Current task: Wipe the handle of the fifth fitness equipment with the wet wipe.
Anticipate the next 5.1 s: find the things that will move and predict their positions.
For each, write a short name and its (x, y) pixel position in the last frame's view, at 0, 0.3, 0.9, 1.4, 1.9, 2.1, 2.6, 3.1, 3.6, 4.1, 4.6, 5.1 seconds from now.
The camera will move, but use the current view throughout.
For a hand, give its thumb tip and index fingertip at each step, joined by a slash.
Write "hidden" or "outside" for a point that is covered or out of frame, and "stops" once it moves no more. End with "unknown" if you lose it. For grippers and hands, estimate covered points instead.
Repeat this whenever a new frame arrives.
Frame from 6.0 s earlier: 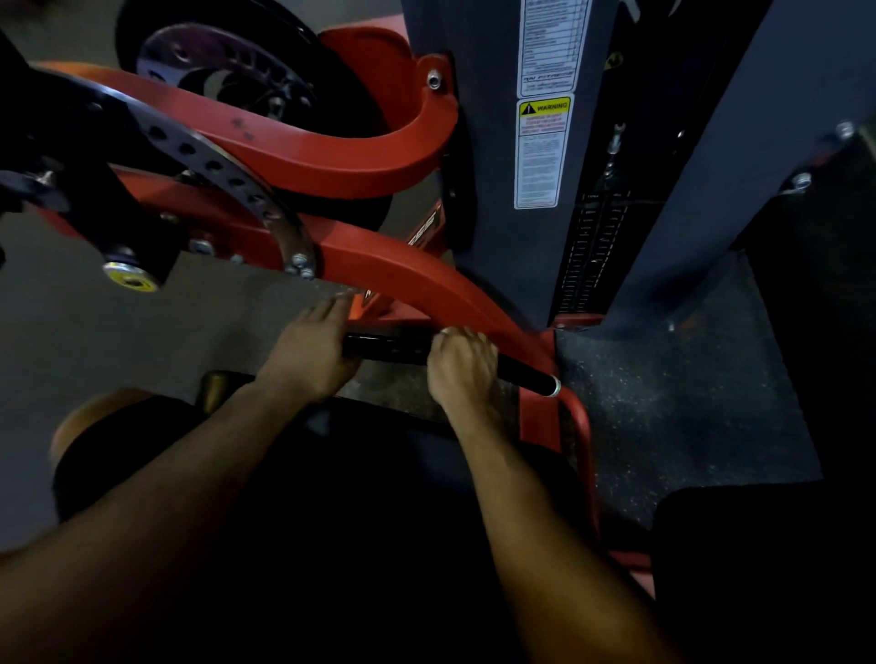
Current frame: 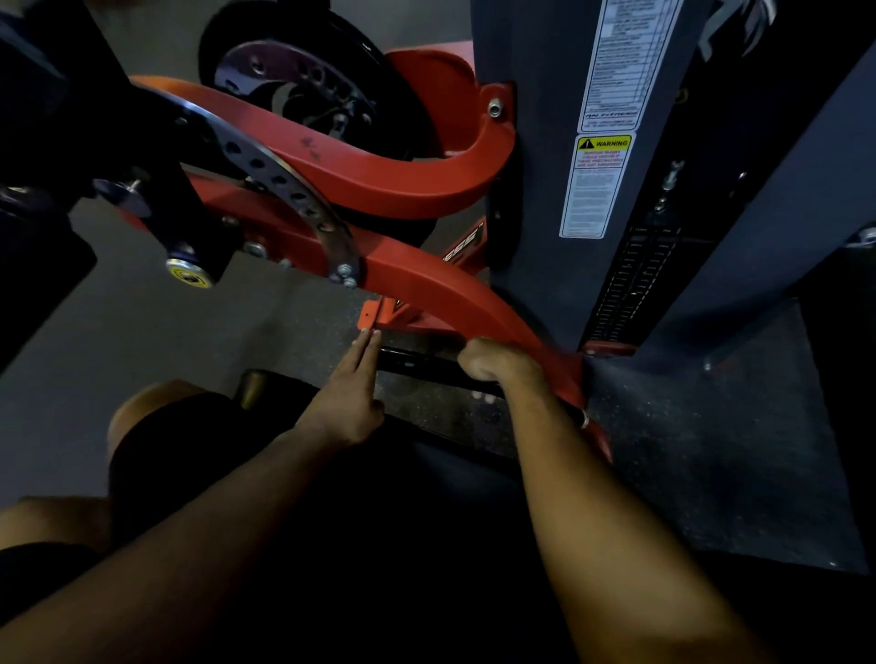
crumpled wet wipe: hidden hidden hidden (425, 349) (372, 334) (371, 335) (376, 334) hidden hidden hidden (371, 346) (385, 350)
left hand: (373, 406)/(371, 330) (372, 406)/(371, 328) (372, 402)/(369, 326) (358, 394)/(356, 328) (361, 394)/(361, 331) (359, 394)/(361, 333) (360, 393)/(363, 332) (349, 392)/(350, 332) (351, 391)/(350, 334) (358, 393)/(359, 335) (354, 391)/(355, 331) (353, 394)/(352, 336)

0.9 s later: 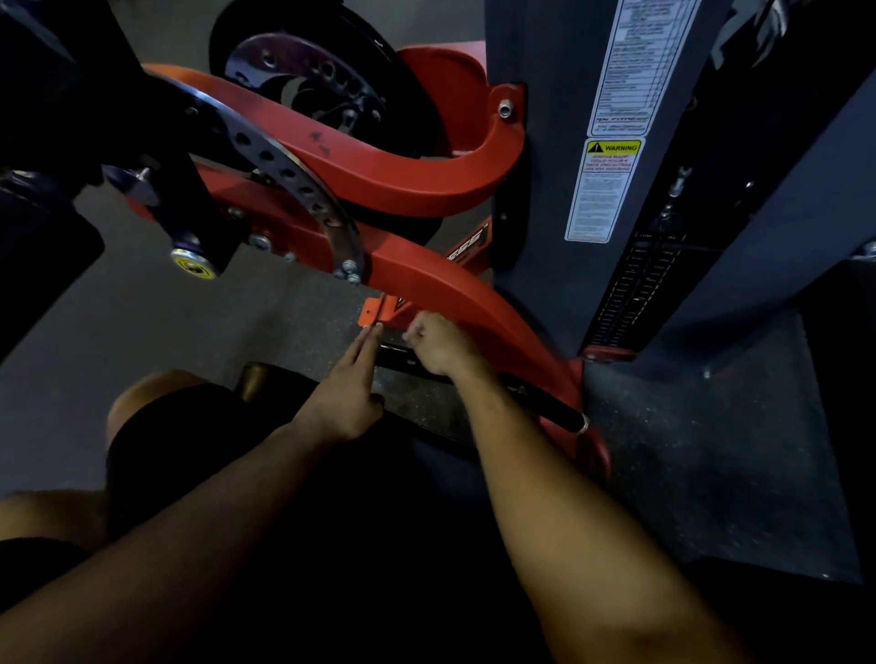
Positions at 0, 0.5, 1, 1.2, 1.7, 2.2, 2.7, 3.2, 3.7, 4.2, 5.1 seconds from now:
crumpled wet wipe: hidden (427, 348) (375, 331) (374, 332) (378, 331) hidden hidden hidden (374, 342) (387, 347) (395, 348)
left hand: (373, 399)/(372, 323) (360, 390)/(359, 325) (362, 390)/(364, 328) (361, 391)/(364, 330) (362, 390)/(366, 329) (350, 388)/(353, 328) (352, 387)/(353, 330) (359, 389)/(362, 332) (355, 388)/(358, 328) (354, 390)/(354, 332) (369, 365)/(353, 314)
right hand: (411, 336)/(414, 347) (426, 350)/(430, 351) (379, 325)/(387, 326) (372, 330)/(384, 332) (380, 330)/(389, 337) (362, 334)/(374, 346) (353, 318)/(379, 355) (388, 341)/(386, 359) (377, 351)/(373, 339) (382, 357)/(373, 341) (413, 381)/(401, 370)

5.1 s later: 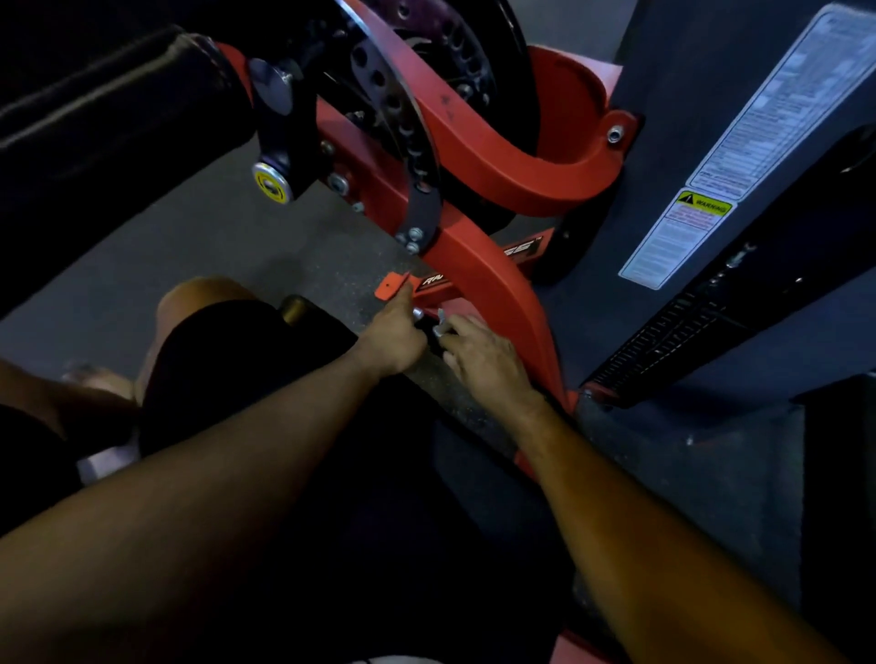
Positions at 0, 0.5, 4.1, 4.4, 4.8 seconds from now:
crumpled wet wipe: (442, 324) (510, 373) hidden hidden hidden
left hand: (415, 334)/(411, 280) (443, 373)/(470, 310) (443, 368)/(467, 295) (419, 341)/(413, 281) (440, 341)/(418, 280)
right hand: (450, 361)/(442, 348) (510, 391)/(507, 389) (503, 363)/(506, 396) (434, 318)/(437, 350) (445, 322)/(449, 325)

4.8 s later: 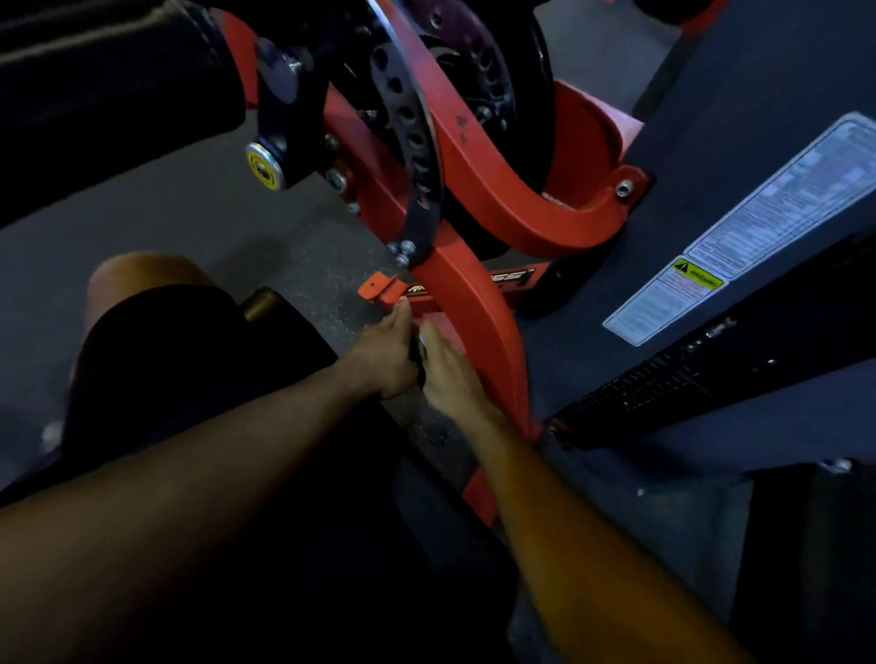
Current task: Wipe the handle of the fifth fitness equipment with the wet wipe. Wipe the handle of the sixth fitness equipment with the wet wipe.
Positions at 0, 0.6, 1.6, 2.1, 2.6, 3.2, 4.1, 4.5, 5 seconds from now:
crumpled wet wipe: hidden hidden (685, 438) (515, 505) (286, 623) outside hidden hidden outside
left hand: (413, 364)/(402, 297) (404, 382)/(421, 321) (627, 533)/(636, 482) (500, 552)/(534, 521) (350, 663)/(408, 656) outside outside outside outside
right hand: (421, 345)/(425, 348) (502, 419)/(500, 423) (649, 442)/(686, 430) (509, 540)/(515, 494) (327, 654)/(284, 619) outside outside outside outside

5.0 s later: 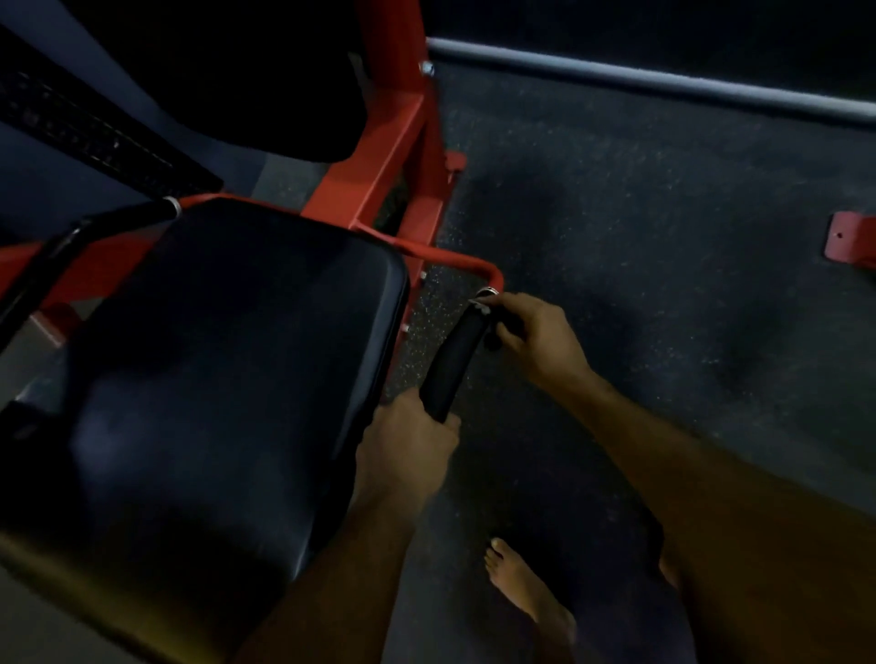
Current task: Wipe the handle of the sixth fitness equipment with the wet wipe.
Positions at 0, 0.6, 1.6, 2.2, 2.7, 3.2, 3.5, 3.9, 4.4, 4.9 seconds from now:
crumpled wet wipe: (482, 307) (487, 294) (478, 304) (471, 318) (464, 331) (428, 347) (440, 348) (439, 360) (428, 377) (417, 393)
left hand: (453, 407)/(437, 401) (450, 405)/(424, 397) (451, 406)/(430, 405) (448, 404)/(422, 400) (424, 472)/(404, 457) (420, 478)/(405, 457) (427, 476)/(408, 455) (424, 478)/(404, 458) stops
right hand: (501, 325)/(481, 302) (499, 298)/(485, 282) (479, 301)/(473, 305) (466, 301)/(472, 315) (454, 331)/(467, 340) (428, 346)/(436, 358) (433, 349)/(443, 358) (437, 361)/(443, 370) (482, 300)/(478, 301) (435, 390)/(424, 402)

